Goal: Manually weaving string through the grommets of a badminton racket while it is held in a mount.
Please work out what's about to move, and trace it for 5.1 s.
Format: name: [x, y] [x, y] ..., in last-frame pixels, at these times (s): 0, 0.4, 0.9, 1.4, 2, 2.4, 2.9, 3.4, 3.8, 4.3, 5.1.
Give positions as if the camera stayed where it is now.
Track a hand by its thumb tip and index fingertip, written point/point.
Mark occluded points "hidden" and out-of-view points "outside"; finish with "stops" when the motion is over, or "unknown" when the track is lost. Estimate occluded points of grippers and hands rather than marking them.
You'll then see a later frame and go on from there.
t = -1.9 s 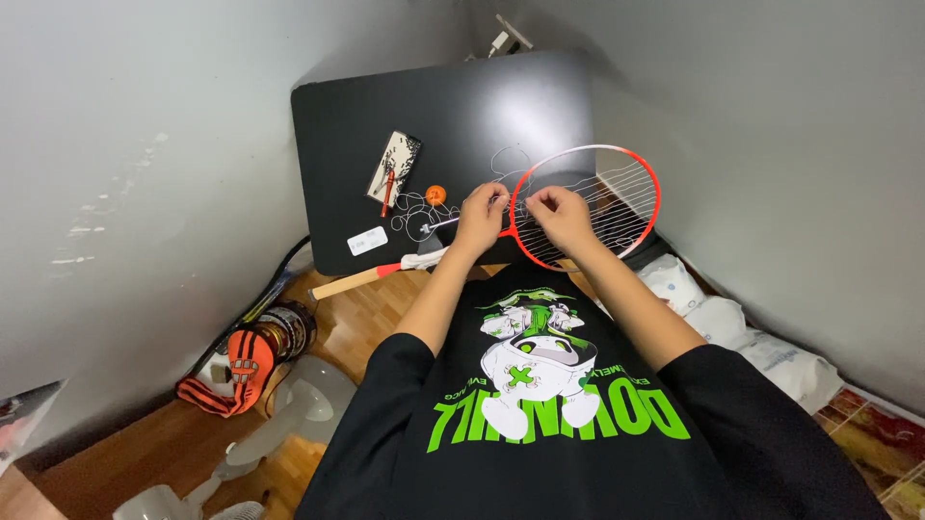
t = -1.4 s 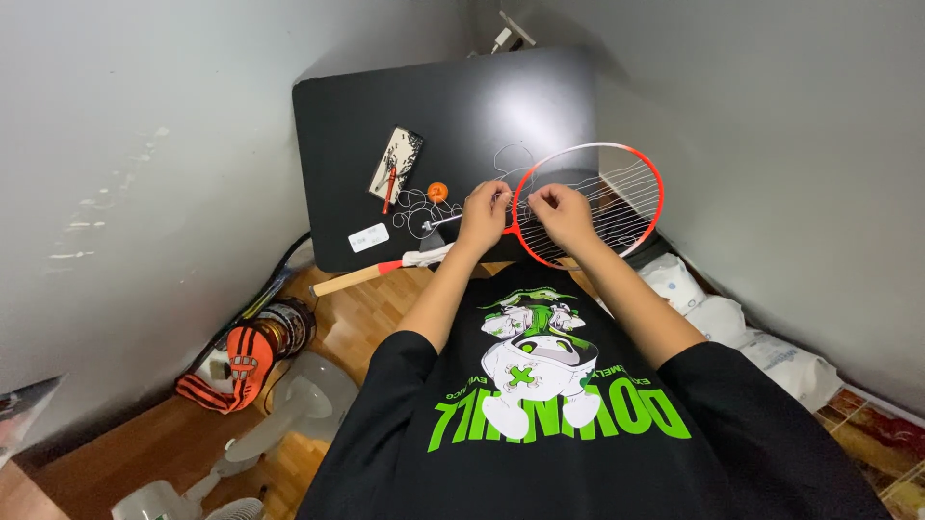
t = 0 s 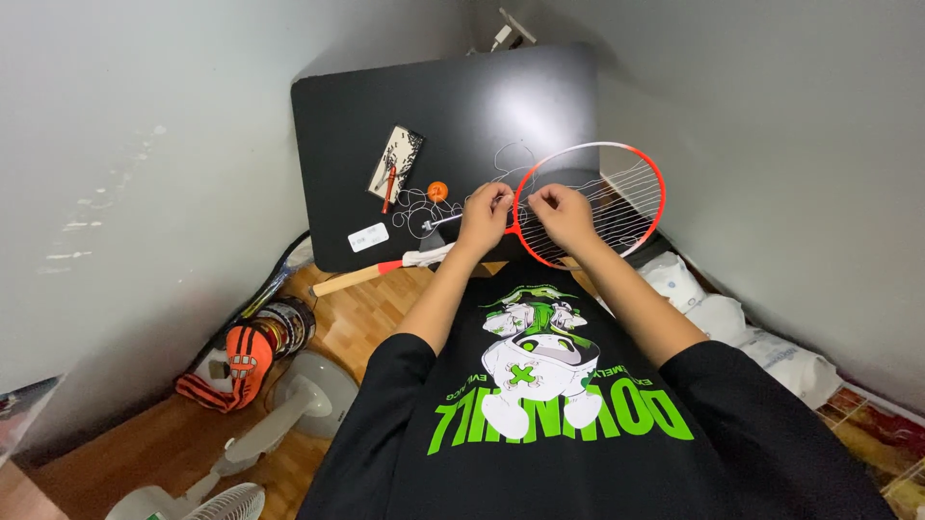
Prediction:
right hand: [530, 198]/[533, 202] [530, 197]/[535, 200] [530, 198]/[534, 201] [529, 198]/[533, 201] [530, 198]/[534, 202] [529, 199]/[534, 200] [520, 200]/[518, 183] [518, 215]/[517, 207] [514, 219]/[520, 213] [519, 210]/[521, 209] [535, 205]/[531, 207]

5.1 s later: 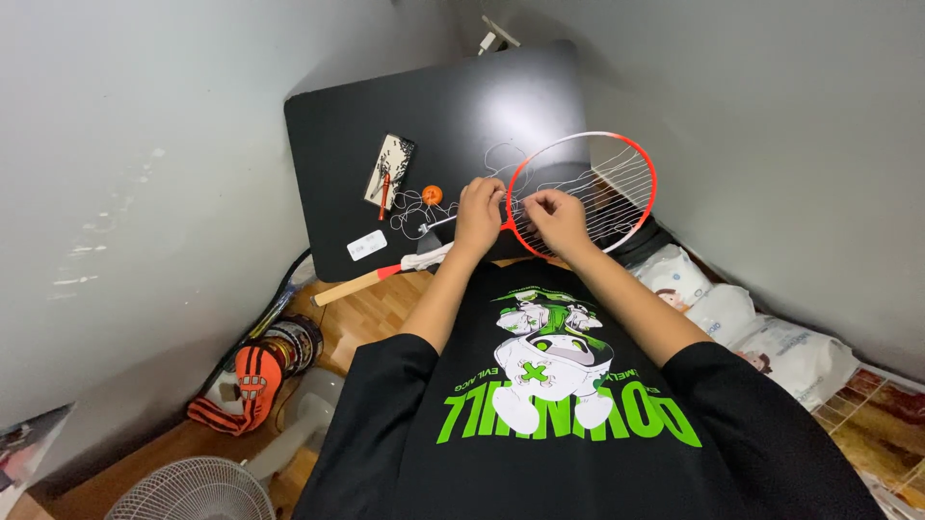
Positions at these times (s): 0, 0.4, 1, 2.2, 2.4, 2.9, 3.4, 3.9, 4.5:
white racket string: [454, 204] [452, 204] [451, 204] [448, 204] [445, 204] [485, 199] [500, 183] [499, 196] [501, 196]
left hand: [499, 193]/[501, 189] [497, 192]/[499, 188] [500, 190]/[500, 188] [500, 192]/[500, 183] [493, 181]/[498, 172] [584, 183]/[584, 177] [628, 166]/[623, 169] stops
right hand: [526, 203]/[523, 205] [529, 202]/[525, 204] [526, 202]/[524, 205] [524, 188]/[530, 193] [544, 183]/[549, 187] [590, 179]/[593, 178] [663, 155]/[664, 147] [649, 159]/[646, 156] [650, 160]/[647, 157]

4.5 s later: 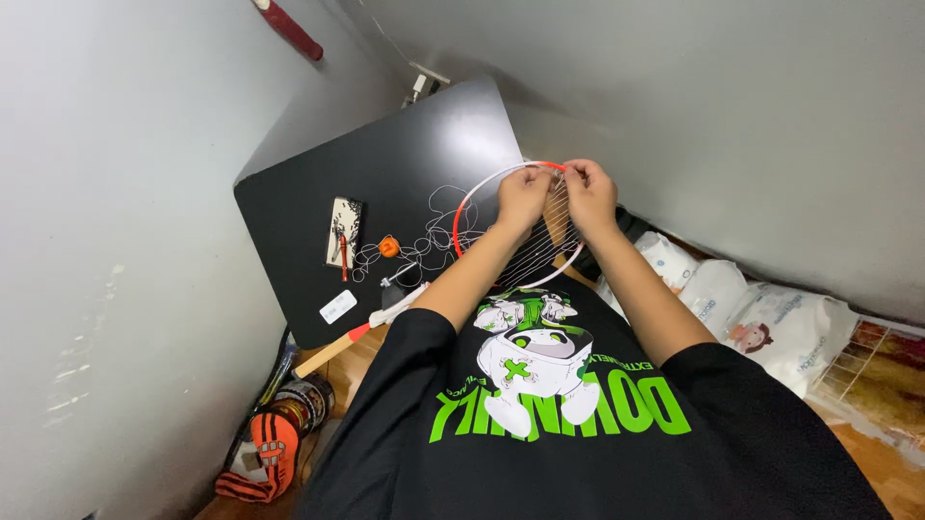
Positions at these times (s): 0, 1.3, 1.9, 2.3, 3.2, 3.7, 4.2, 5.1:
right hand: [569, 168]/[566, 165] [563, 151]/[562, 157] [573, 166]/[560, 152] [549, 188]/[547, 177] [568, 153]/[568, 154] [558, 153]/[558, 153] [553, 157]/[554, 155] [551, 156]/[552, 154]

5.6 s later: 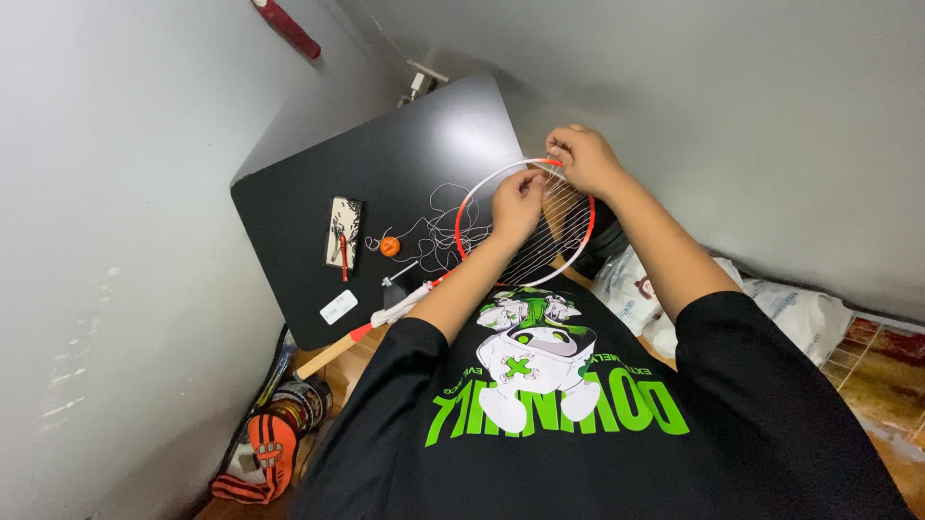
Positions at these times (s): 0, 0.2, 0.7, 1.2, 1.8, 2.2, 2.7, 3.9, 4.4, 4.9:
white racket string: [441, 231] [441, 231] [441, 231] [441, 229] [439, 231] [438, 232] [439, 232] [434, 223] [430, 216] [440, 220]
left hand: [540, 178]/[541, 175] [540, 178]/[541, 175] [540, 177]/[541, 174] [543, 175]/[542, 174] [543, 172]/[548, 167] [541, 172]/[548, 166] [539, 172]/[548, 166] [549, 149]/[542, 150] [539, 142]/[534, 144] [534, 175]/[534, 162]

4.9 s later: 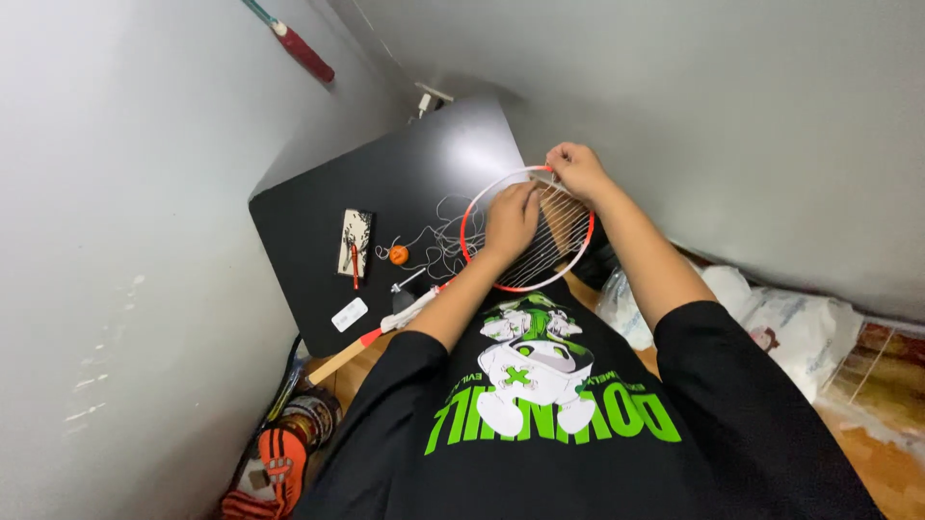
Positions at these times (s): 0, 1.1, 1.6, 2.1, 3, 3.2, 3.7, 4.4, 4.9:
white racket string: [445, 240] [445, 242] [446, 243] [421, 253] [434, 245] [434, 243] [438, 241] [436, 239] [429, 239]
left hand: [536, 195]/[535, 182] [543, 182]/[545, 176] [545, 176]/[548, 178] [478, 227]/[474, 223] [447, 256]/[448, 250] [447, 252]/[449, 246] stops
right hand: [548, 155]/[546, 162] [553, 162]/[549, 165] [551, 162]/[548, 164] [487, 230]/[482, 219] [460, 238]/[467, 239] stops

